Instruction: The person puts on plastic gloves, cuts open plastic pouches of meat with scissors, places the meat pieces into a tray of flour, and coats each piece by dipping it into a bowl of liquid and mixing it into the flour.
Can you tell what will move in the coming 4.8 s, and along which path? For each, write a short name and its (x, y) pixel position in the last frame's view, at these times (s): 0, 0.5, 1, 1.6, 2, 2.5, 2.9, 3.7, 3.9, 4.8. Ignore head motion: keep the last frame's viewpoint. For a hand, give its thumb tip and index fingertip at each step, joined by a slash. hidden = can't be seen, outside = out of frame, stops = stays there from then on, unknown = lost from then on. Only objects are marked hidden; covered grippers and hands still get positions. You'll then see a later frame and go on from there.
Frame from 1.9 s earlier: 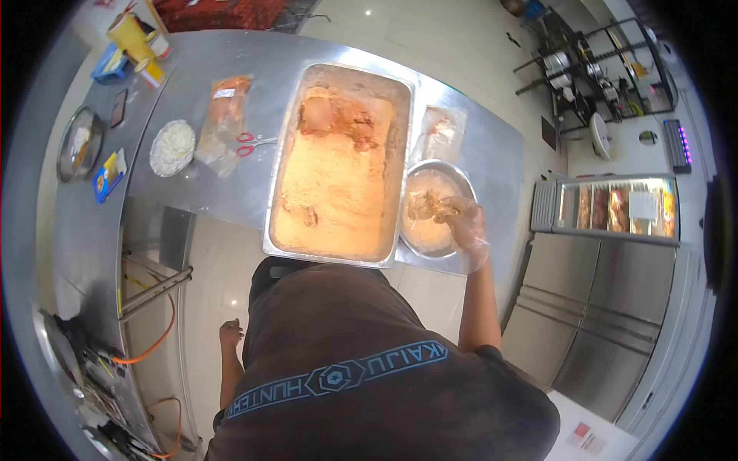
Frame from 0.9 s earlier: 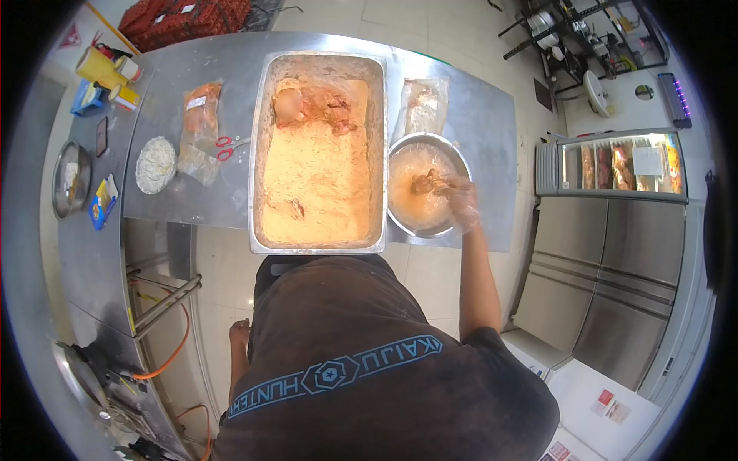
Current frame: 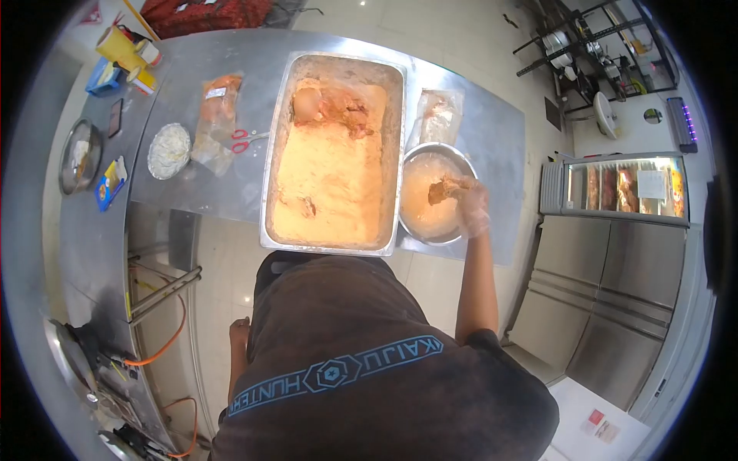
marinated chicken piece: (439, 191) (385, 134) (326, 132) stops
marinated chicken piece: (308, 207) (308, 207) (307, 204) (313, 207) (291, 207) (319, 203) (365, 177) (439, 209) (447, 196) (420, 202)
left hand: (247, 317)/(247, 322) (238, 314)/(240, 318) (262, 343)/(264, 347) (247, 323)/(249, 327) (245, 326)/(247, 330) (257, 330)/(258, 334) (245, 322)/(248, 327) (238, 307)/(238, 312) (241, 307)/(241, 311) (243, 315)/(243, 319)
right hand: (449, 186)/(450, 178) (373, 132)/(369, 126) (302, 208)/(315, 205) (311, 212)/(313, 205) (295, 214)/(290, 207) (314, 211)/(320, 197) (383, 170)/(386, 165) (437, 202)/(446, 205) (445, 196)/(453, 191) (437, 199)/(436, 203)

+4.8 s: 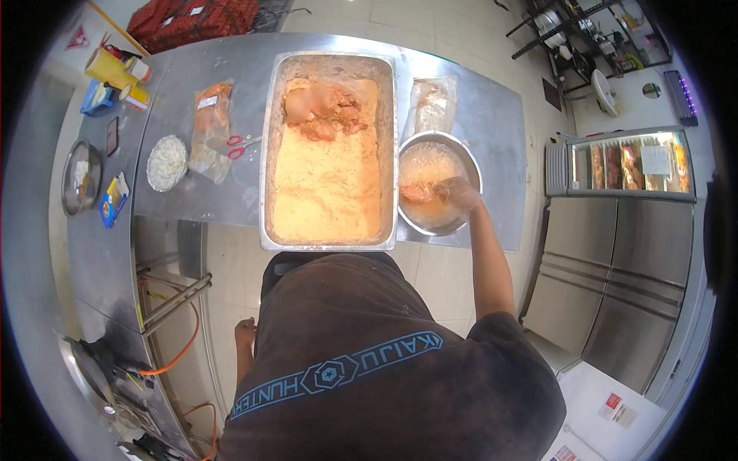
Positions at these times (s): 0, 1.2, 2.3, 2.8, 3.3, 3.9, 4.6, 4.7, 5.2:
marinated chicken piece: (420, 192) (316, 129) (306, 120) (306, 120) hidden hidden hidden hidden hidden
crumpled clear plastic scrap: hidden hidden hidden hidden (343, 74) (381, 83) (455, 51) (461, 57) (475, 89)
left hand: (252, 318)/(252, 322) (244, 316)/(246, 320) (239, 310)/(241, 314) (227, 245)/(226, 242) (204, 284)/(201, 284) (241, 311)/(241, 315) (294, 342)/(292, 350) (299, 336)/(297, 344) (276, 324)/(273, 332)
right hand: (437, 188)/(436, 193) (307, 147)/(316, 139) (325, 187)/(341, 177) (342, 132)/(354, 127) (354, 79)/(361, 74) (396, 78)/(393, 75) (459, 46)/(457, 51) (474, 47)/(463, 48) (473, 104)/(478, 104)

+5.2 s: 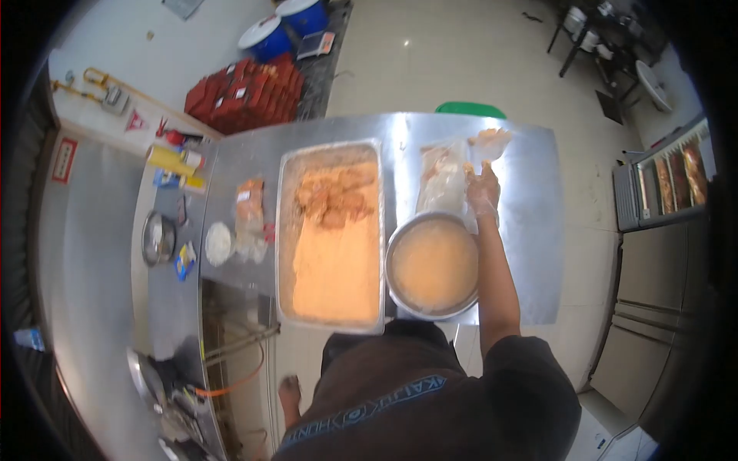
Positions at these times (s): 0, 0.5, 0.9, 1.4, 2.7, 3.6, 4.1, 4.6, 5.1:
left hand: (293, 377)/(293, 382) (274, 321)/(276, 317) (276, 303)/(277, 303) (277, 303)/(279, 305) (279, 303)/(280, 306) (278, 301)/(278, 305) (274, 299)/(274, 302) (277, 300)/(279, 300) (285, 311)/(287, 312)
right hand: (470, 169)/(481, 165) (417, 195)/(421, 184) (310, 307)/(319, 277) (287, 243)/(301, 244) (336, 294)/(344, 291) (297, 280)/(310, 279) (332, 189)/(349, 170) (318, 194)/(332, 190) (287, 256)/(301, 254)

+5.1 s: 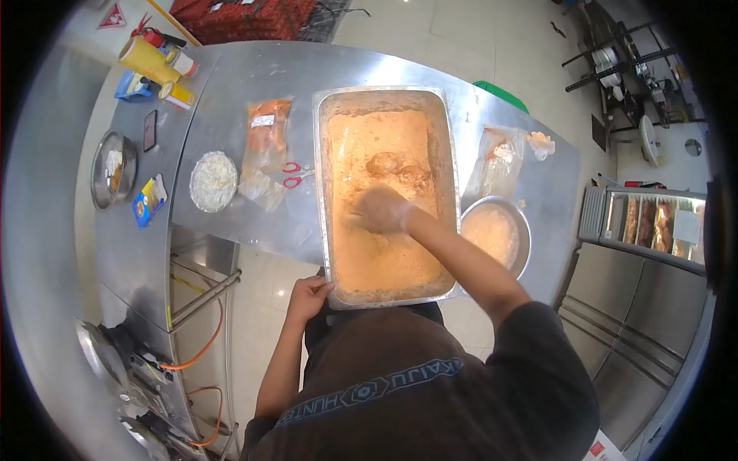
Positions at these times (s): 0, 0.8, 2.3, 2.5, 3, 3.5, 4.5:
right hand: (354, 218)/(368, 218) (387, 222)/(372, 222) (404, 178)/(400, 189) (400, 181)/(409, 186) (344, 211)/(351, 217) (388, 157)/(409, 141) (357, 147)/(363, 144)

